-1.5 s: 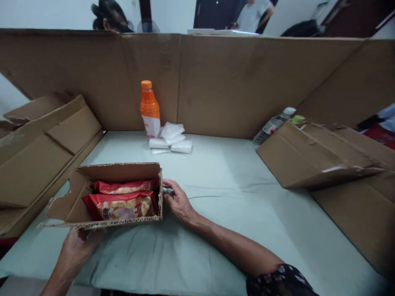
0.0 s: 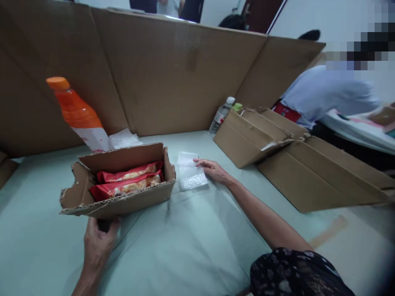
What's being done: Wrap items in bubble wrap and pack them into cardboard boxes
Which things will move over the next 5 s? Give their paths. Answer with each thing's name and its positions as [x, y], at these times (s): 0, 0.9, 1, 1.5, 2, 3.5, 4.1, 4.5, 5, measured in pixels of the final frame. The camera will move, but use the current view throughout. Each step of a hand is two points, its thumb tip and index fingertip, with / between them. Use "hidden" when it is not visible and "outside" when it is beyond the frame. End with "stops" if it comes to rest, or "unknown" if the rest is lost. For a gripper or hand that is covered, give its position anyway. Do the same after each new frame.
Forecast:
cardboard box with red snack packs: [120, 183] [100, 219] [103, 223] [85, 232] [118, 166] stops
bubble wrap sheet: [191, 171] [191, 172] [191, 172] [191, 172] [191, 172] [157, 259] [153, 271] [153, 254] [152, 243]
left hand: [118, 215]/[107, 209] [106, 249]/[94, 247] unknown
right hand: [200, 168]/[198, 168] [165, 219]/[159, 193] [166, 222]/[161, 195] [159, 244]/[152, 207] [162, 196]/[163, 170] [164, 203]/[162, 206] [151, 229]/[147, 230] [163, 255]/[156, 255] [165, 295]/[155, 277]

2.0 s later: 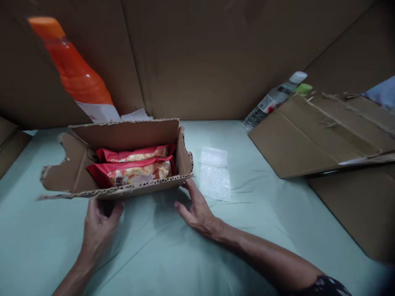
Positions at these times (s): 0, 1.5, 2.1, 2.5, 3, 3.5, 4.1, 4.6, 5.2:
bubble wrap sheet: [214, 173] [164, 278] [157, 289] [159, 277] [159, 257] [158, 268] [155, 274] [143, 290] [178, 288]
left hand: [122, 200]/[110, 196] outside/[151, 290] outside outside outside/[127, 265] outside/[146, 276] outside/[145, 279] outside/[121, 275] outside/[146, 262]
right hand: [176, 202]/[181, 171] [179, 217]/[176, 219] [160, 242]/[154, 241] [172, 295]/[164, 287] outside outside outside/[159, 284] outside outside/[177, 295]

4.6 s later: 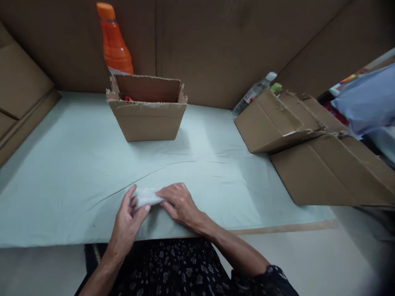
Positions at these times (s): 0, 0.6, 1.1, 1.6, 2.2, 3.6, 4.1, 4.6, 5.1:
cardboard box with red snack packs: [148, 109] [148, 109] [151, 107] [148, 106] [151, 108] [191, 158] [328, 186] [311, 172] [311, 172]
bubble wrap sheet: [148, 197] [171, 194] [195, 134] [151, 124] hidden [190, 175] hidden hidden hidden
left hand: [148, 201]/[135, 186] [157, 186]/[155, 169] [136, 124]/[142, 120] [137, 126]/[141, 121] [129, 125]/[108, 102] [177, 173]/[172, 164] [266, 204]/[279, 182] [229, 214]/[238, 202] [100, 189]/[106, 174]
right hand: [160, 202]/[154, 196] [173, 196]/[171, 192] [202, 130]/[199, 128] [162, 115]/[162, 121] [199, 91]/[192, 92] [219, 203]/[242, 167] [300, 209]/[345, 213] [258, 220]/[256, 211] [169, 208]/[159, 202]

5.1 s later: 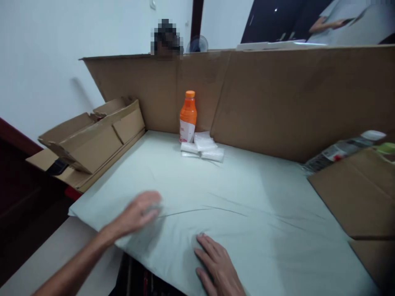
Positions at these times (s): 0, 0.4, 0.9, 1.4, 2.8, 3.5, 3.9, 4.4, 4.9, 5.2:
cardboard box with blue and white snack packs: [80, 144] [86, 143] [154, 190] [159, 192] [191, 157] [200, 159] stops
bubble wrap sheet: [212, 154] [212, 154] [212, 154] [212, 154] [235, 169] [232, 220] [220, 232] [219, 231] [219, 239] [221, 236]
left hand: [153, 211]/[160, 200] [82, 140]/[80, 136] [121, 220]/[127, 213] [146, 213]/[143, 203] [182, 176]/[175, 166] [208, 238]/[221, 218] [203, 245]/[215, 241] [206, 250]/[212, 247] [208, 244]/[206, 240] [210, 239]/[207, 233]
right hand: [205, 266]/[196, 250] [193, 257]/[185, 246] [212, 243]/[207, 225] [204, 235]/[204, 205] [245, 185]/[243, 185] [244, 231]/[239, 216] [257, 260]/[251, 243] [223, 272]/[218, 243] [222, 262]/[224, 255] [232, 260]/[233, 245]

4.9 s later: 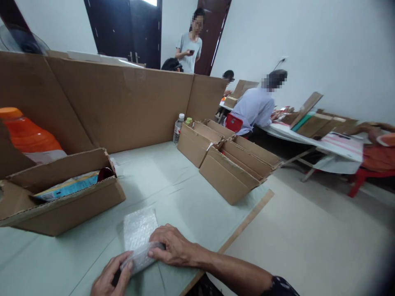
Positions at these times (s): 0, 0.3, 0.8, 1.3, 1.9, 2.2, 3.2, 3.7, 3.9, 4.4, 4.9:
cardboard box with blue and white snack packs: [65, 193] [65, 193] [65, 193] [65, 193] [65, 193] [65, 193] [55, 186] [74, 187] [80, 181] [77, 230] [133, 174]
bubble wrap sheet: [141, 238] [140, 235] [140, 241] [140, 239] [148, 257] [140, 198] [91, 187] [188, 143] stops
left hand: [130, 258]/[131, 253] [129, 251]/[129, 246] [132, 266]/[134, 245] [130, 246]/[124, 228] [131, 263]/[133, 233] [48, 222]/[26, 199] [39, 218]/[24, 202] [48, 223]/[23, 214] [69, 208]/[48, 201] [57, 278]/[37, 277] unknown
right hand: [148, 255]/[149, 247] [152, 246]/[148, 233] [148, 251]/[140, 245] [143, 244]/[143, 224] [147, 251]/[141, 246] [119, 195]/[120, 190] [80, 184]/[69, 192] [120, 187]/[118, 173] [119, 186]/[118, 172] [141, 236]/[138, 205] [166, 201]/[167, 173]

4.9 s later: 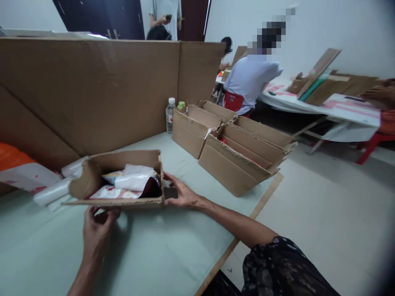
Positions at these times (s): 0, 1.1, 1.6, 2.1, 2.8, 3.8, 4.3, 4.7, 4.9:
cardboard box with blue and white snack packs: [120, 181] [175, 140] stops
right hand: [162, 206]/[161, 172] [189, 172]/[190, 159] [188, 176]/[190, 162] [191, 175]/[191, 179] [154, 207]/[146, 195] outside outside outside/[49, 267] [84, 278]/[71, 245]

